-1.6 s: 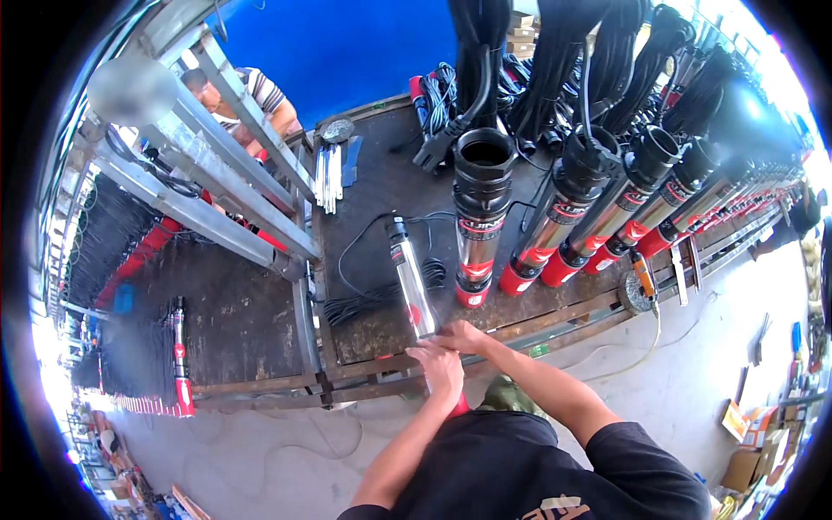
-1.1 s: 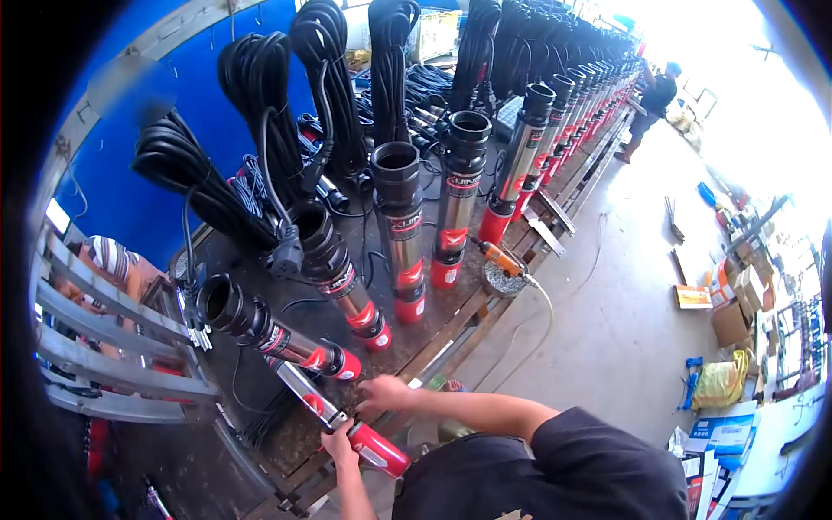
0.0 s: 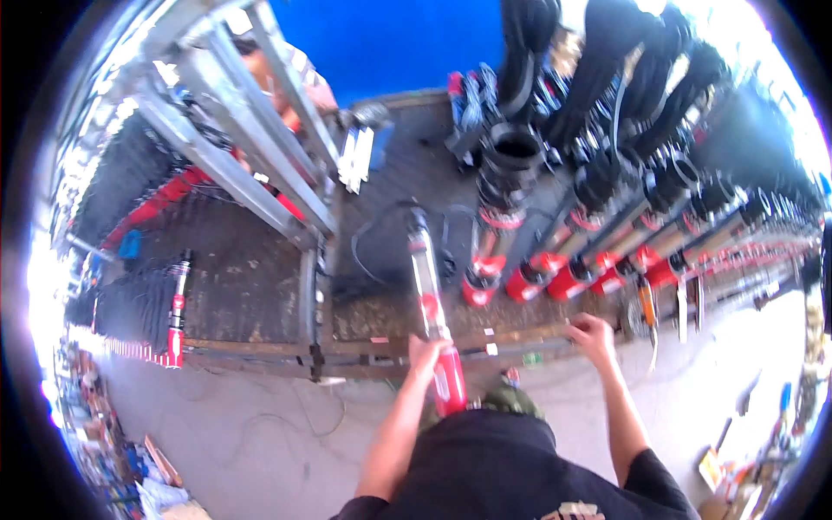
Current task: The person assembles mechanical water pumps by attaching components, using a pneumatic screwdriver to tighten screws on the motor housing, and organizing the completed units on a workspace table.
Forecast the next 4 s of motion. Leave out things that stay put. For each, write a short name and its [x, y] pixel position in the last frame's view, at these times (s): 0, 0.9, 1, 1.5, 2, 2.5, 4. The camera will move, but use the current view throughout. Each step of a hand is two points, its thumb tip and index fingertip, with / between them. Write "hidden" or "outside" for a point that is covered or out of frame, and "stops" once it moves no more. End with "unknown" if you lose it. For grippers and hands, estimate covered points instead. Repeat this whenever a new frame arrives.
steel water pump with red base and black cable: [432, 309] [427, 317] [425, 322] [420, 324] [422, 312] [428, 313] [428, 311]
orange pneumatic screwdriver: [646, 302] [646, 302] [646, 302] [644, 314] [616, 358] [489, 328] [488, 327]
left hand: [449, 339]/[441, 330] [438, 342]/[431, 335] [434, 341]/[425, 332] [425, 341]/[415, 332] [435, 345]/[422, 328] [447, 342]/[434, 325] [447, 341]/[429, 329]
right hand: [570, 328]/[572, 324] [544, 307]/[538, 310] [614, 305]/[609, 305] [650, 302]/[646, 299] [610, 342]/[616, 314] [462, 315]/[469, 303] [459, 322]/[467, 314]

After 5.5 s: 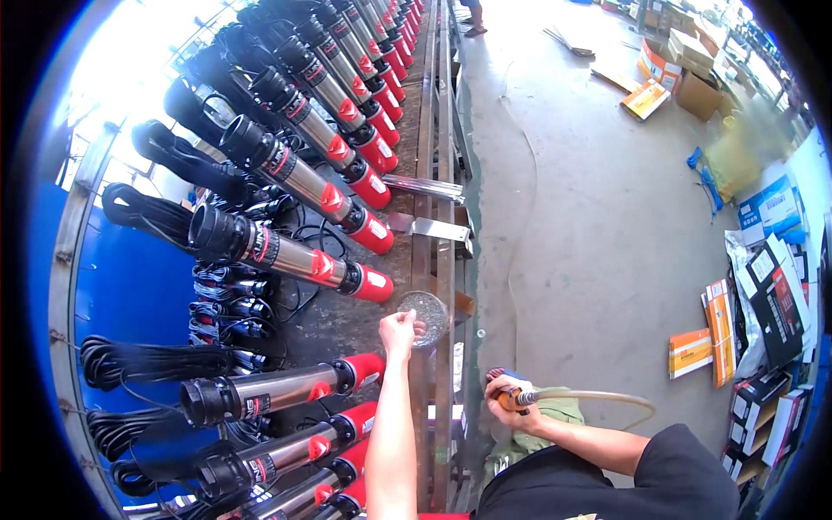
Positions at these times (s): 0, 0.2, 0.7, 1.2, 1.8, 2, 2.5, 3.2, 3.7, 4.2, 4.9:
steel water pump with red base and black cable: [435, 516] [435, 516] [435, 516] [435, 516] [435, 516] outside outside outside outside outside outside
orange pneumatic screwdriver: [512, 399] [500, 395] [489, 436] outside outside outside [409, 508] [400, 497] outside outside [323, 519]
left hand: [413, 312]/[417, 318] [405, 319]/[407, 321] [380, 415]/[395, 419] outside outside [418, 514]/[424, 514] outside/[424, 519] [404, 506]/[412, 507] outside outside [346, 507]/[344, 508]
right hand: [489, 402]/[488, 394] [477, 402]/[476, 392] [456, 443]/[456, 433] outside outside outside [405, 516]/[396, 515] [396, 509]/[386, 503] outside outside outside

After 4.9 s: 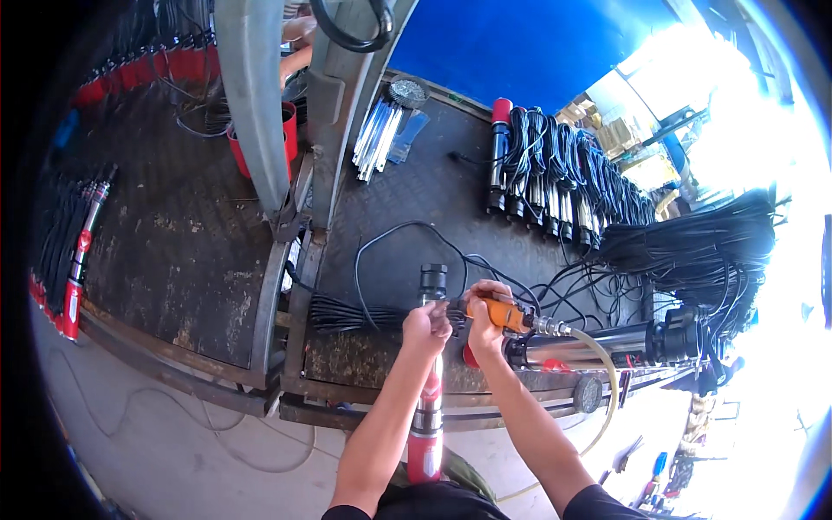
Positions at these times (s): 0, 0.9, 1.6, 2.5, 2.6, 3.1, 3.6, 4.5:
steel water pump with red base and black cable: [429, 377] [430, 379] [437, 375] [440, 375] [438, 377] [434, 373] [366, 372] [368, 375]
orange pneumatic screwdriver: [502, 313] [504, 297] [517, 339] [492, 289] [493, 287] [528, 383] [484, 397] [479, 394]
left hand: [433, 300]/[443, 304] [422, 302]/[427, 312] [449, 304]/[451, 313] [421, 364]/[423, 367] [426, 382]/[413, 379] [447, 401]/[410, 380] [394, 400]/[356, 381] [403, 400]/[368, 385]
right hand: [474, 296]/[482, 287] [475, 285]/[481, 272] [488, 318]/[494, 303] [467, 278]/[470, 274] [466, 276]/[469, 272] [500, 343]/[506, 326] [475, 374]/[443, 376] [389, 479]/[396, 461]

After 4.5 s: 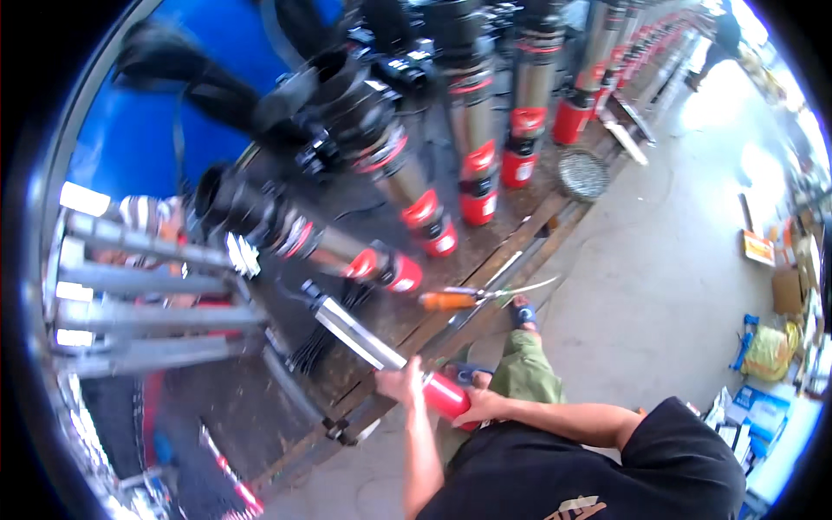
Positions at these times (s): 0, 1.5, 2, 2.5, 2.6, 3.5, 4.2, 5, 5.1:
steel water pump with red base and black cable: [385, 359] hidden [379, 366] [383, 356] [374, 361] [374, 361] [390, 342] stops
long steel cable guard strip: hidden [638, 111] [564, 187] [572, 204] [547, 243] [411, 397] [364, 314] [358, 308] [369, 318]
long steel cable guard strip: hidden [633, 110] [561, 185] [548, 200] [538, 209] stops
left hand: [414, 355]/[389, 366] [406, 364]/[369, 372] [406, 367]/[372, 377] [426, 357]/[395, 345] [443, 343]/[423, 324] [396, 363]/[384, 362] [316, 289]/[317, 291] [306, 272]/[316, 273] [305, 273]/[316, 273]
right hand: [452, 424]/[469, 399] [648, 136]/[652, 140] [566, 217]/[569, 218] [575, 237]/[575, 242] [555, 287]/[552, 292] [378, 359]/[388, 346] [365, 342]/[374, 328] [352, 313]/[356, 295] [363, 324]/[365, 305]

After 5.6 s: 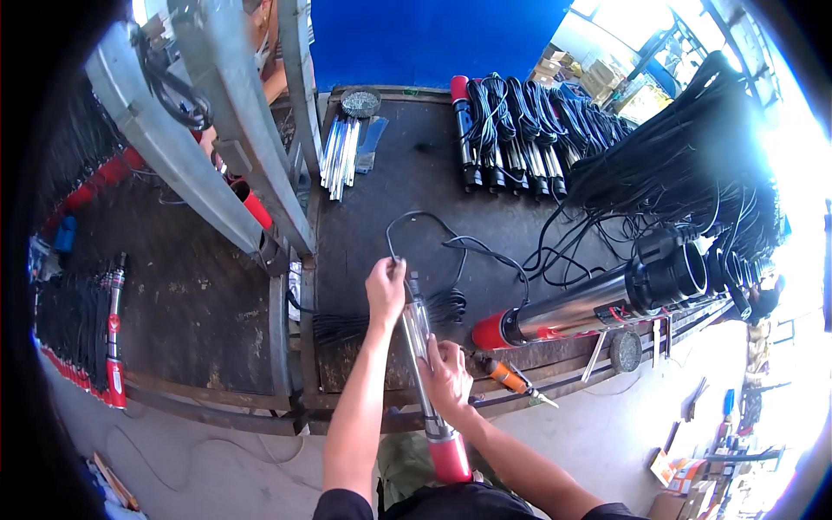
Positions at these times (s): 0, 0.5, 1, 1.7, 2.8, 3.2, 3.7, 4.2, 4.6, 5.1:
steel water pump with red base and black cable: [428, 374] [414, 380] [401, 397] [426, 383] [437, 378] [433, 379] [428, 382] [424, 381] [423, 379] [432, 378]
orange pneumatic screwdriver: [506, 374] [506, 374] [506, 374] [506, 374] [506, 374] [506, 374] [506, 374] [503, 376] [529, 382] [501, 342]
long steel cable guard strip: [422, 351] [420, 362] [413, 383] [428, 366] stops
left hand: [407, 269]/[398, 272] [415, 331]/[390, 327] [405, 327]/[382, 318] [422, 329]/[393, 323] [433, 325]/[404, 307] [430, 328]/[403, 306] stops
right hand: [422, 363]/[433, 340] [520, 386]/[519, 384] [619, 360]/[620, 359] [585, 376]/[582, 377] [427, 291]/[428, 285] [426, 301]/[426, 297] [458, 354]/[451, 366] [515, 366]/[498, 373] [533, 368]/[518, 363] [471, 322]/[479, 294]

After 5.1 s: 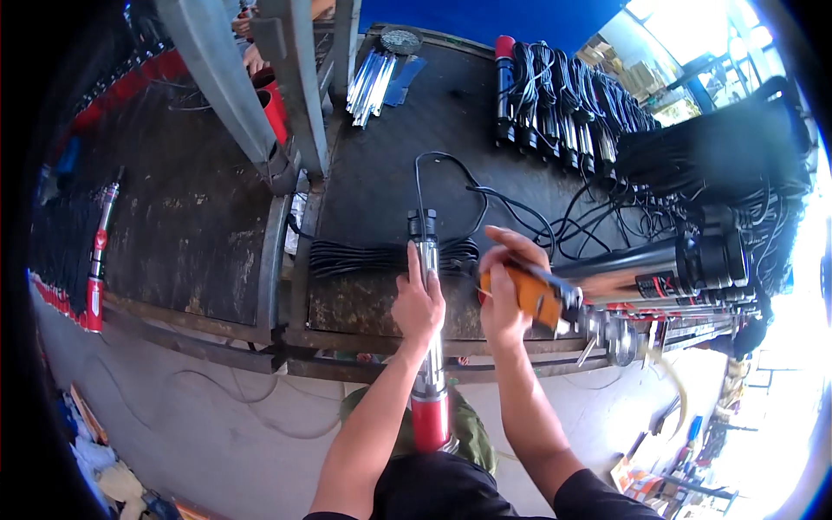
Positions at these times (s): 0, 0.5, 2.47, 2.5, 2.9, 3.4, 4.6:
orange pneumatic screwdriver: [533, 294] [500, 232] [500, 235] [501, 234] [509, 236] [496, 229] [549, 398]
left hand: [432, 275]/[408, 245] [436, 274]/[413, 246] [438, 277]/[415, 247] [439, 276]/[415, 247] [441, 275]/[418, 245] [447, 275]/[425, 243] [439, 280]/[407, 263]
right hand: [496, 269]/[511, 238] [473, 221]/[477, 207] [471, 222]/[473, 218] [471, 222]/[473, 218] [471, 222]/[476, 205] [466, 220]/[469, 206] [513, 365]/[520, 359]

